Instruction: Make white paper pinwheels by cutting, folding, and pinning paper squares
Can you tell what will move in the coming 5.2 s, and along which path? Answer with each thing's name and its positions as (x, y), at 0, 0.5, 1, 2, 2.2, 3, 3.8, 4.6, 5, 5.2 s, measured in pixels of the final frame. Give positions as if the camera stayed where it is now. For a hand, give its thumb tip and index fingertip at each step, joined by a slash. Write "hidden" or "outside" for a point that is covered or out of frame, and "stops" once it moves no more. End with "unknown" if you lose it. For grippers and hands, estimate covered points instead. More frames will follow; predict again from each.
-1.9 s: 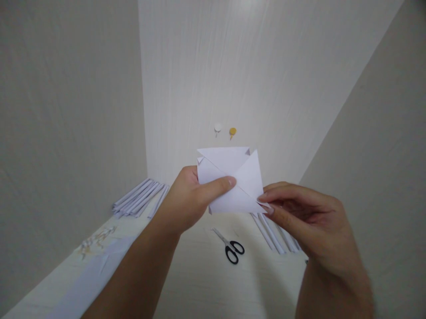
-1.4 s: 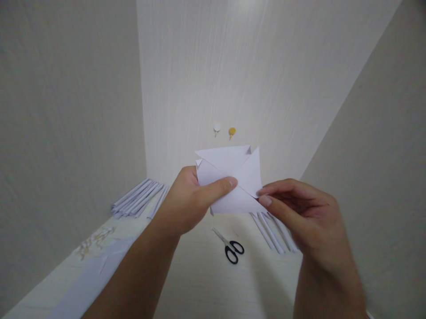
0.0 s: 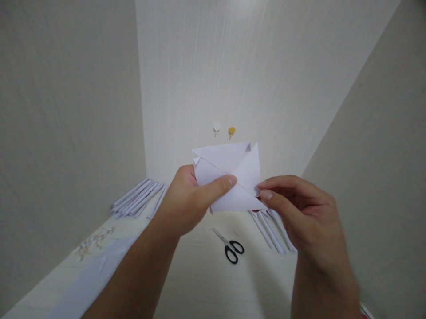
white paper square with diagonal cuts and folded tips: (228, 177) (228, 176) (228, 176) hidden hidden hidden hidden hidden (207, 221) (218, 171)
right hand: (259, 191)/(260, 187) (259, 189)/(263, 187) (260, 191)/(268, 181) unknown

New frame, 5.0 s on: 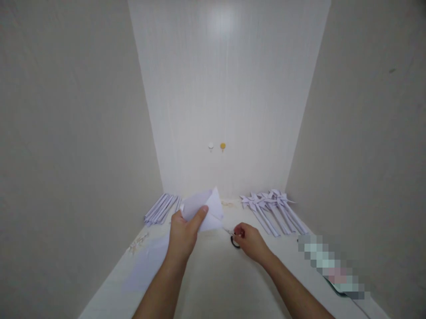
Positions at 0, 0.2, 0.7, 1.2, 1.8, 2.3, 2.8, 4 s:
white paper square with diagonal cuts and folded tips: (204, 210) (205, 185) (185, 174) (183, 173) (188, 174) (188, 174) (189, 175) (215, 193)
black-handled scissors: (232, 237) (232, 234) (235, 236) (230, 193) (230, 198) (228, 198) (229, 198) (251, 176)
left hand: (208, 206)/(206, 207) (207, 181)/(206, 181) (186, 170)/(183, 166) (184, 169)/(181, 162) (189, 169)/(182, 162) (191, 169)/(186, 164) (191, 169)/(186, 164) (213, 193)/(216, 195)
right hand: (231, 236)/(234, 235) (234, 233)/(237, 233) (237, 238)/(242, 242) (218, 203)/(224, 199) (217, 208)/(230, 204) (216, 208)/(231, 204) (217, 208)/(231, 204) (230, 186)/(238, 181)

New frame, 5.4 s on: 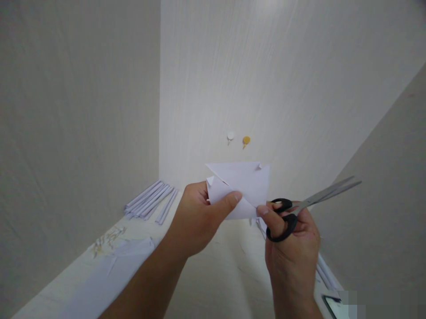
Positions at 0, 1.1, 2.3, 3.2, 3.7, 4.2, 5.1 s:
white paper square with diagonal cuts and folded tips: (239, 190) (204, 171) (212, 176) (243, 191) (227, 189) (213, 180) (213, 179)
black-handled scissors: (300, 207) (252, 225) (268, 213) (311, 204) (287, 200) (262, 225) (261, 226)
left hand: (244, 194)/(241, 200) (210, 167)/(204, 153) (216, 175)/(215, 179) (237, 196)/(237, 193) (229, 185)/(229, 179) (218, 174)/(214, 160) (218, 174)/(214, 164)
right hand: (260, 204)/(275, 206) (232, 240)/(252, 237) (249, 221)/(260, 223) (270, 202)/(285, 204) (256, 206)/(265, 207) (245, 242)/(260, 240) (244, 238)/(268, 245)

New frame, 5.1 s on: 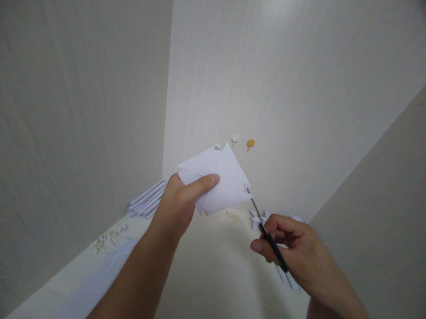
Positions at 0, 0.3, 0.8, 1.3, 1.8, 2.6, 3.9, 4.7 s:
white paper square with diagonal cuts and folded tips: (217, 179) (214, 176) (242, 227) (246, 209) (243, 194) (217, 175) (241, 221) (242, 214)
black-handled scissors: (264, 229) (261, 231) (297, 210) (315, 210) (309, 214) (260, 228) (311, 210) (303, 212)
left hand: (223, 174)/(219, 165) (220, 171)/(218, 166) (239, 230)/(248, 230) (250, 208)/(247, 204) (252, 194)/(245, 193) (226, 173)/(220, 166) (239, 221)/(238, 228) (244, 209)/(239, 219)
right hand: (247, 241)/(271, 249) (247, 244)/(264, 247) (265, 217)/(274, 213) (275, 208)/(289, 207) (267, 208)/(281, 210) (241, 240)/(260, 243) (273, 217)/(280, 211) (267, 223)/(277, 217)

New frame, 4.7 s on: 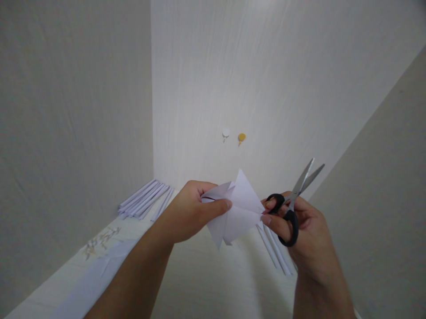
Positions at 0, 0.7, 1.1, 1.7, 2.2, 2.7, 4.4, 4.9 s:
white paper square with diagonal cuts and folded tips: (233, 208) (229, 187) (239, 219) (241, 212) (221, 309) hidden (208, 176) (213, 180)
black-handled scissors: (292, 202) (288, 198) (288, 195) (286, 200) (255, 292) hidden (247, 238) (248, 239)
left hand: (235, 203)/(231, 213) (230, 190)/(228, 192) (233, 209)/(240, 206) (233, 202)/(237, 186) (233, 302)/(223, 300) unknown
right hand: (258, 215)/(267, 208) (261, 203)/(268, 203) (272, 200)/(266, 200) (256, 208)/(264, 207) (228, 310)/(247, 301) unknown

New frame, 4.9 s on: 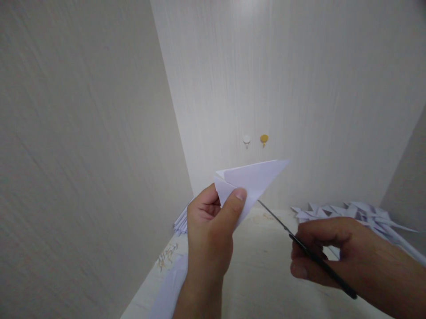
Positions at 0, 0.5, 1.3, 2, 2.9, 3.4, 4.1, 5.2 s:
white paper square with diagonal cuts and folded tips: (244, 187) (247, 186) (249, 191) (256, 194) (258, 198) (248, 191) (243, 266) (268, 263)
black-handled scissors: (300, 243) (299, 244) (308, 247) (311, 250) (312, 252) (299, 232) (269, 276) (277, 290)
left hand: (245, 188)/(244, 197) (251, 191)/(247, 192) (253, 193)/(250, 197) (260, 200)/(254, 205) (262, 202)/(258, 206) (251, 195)/(248, 196) (246, 267)/(244, 263) (265, 258)/(263, 246)
right hand: (282, 263)/(303, 273) (282, 265)/(305, 273) (288, 272)/(322, 280) (292, 274)/(330, 280) (294, 276)/(338, 277) (286, 255)/(313, 259) (269, 279)/(270, 268) (270, 252)/(269, 249)

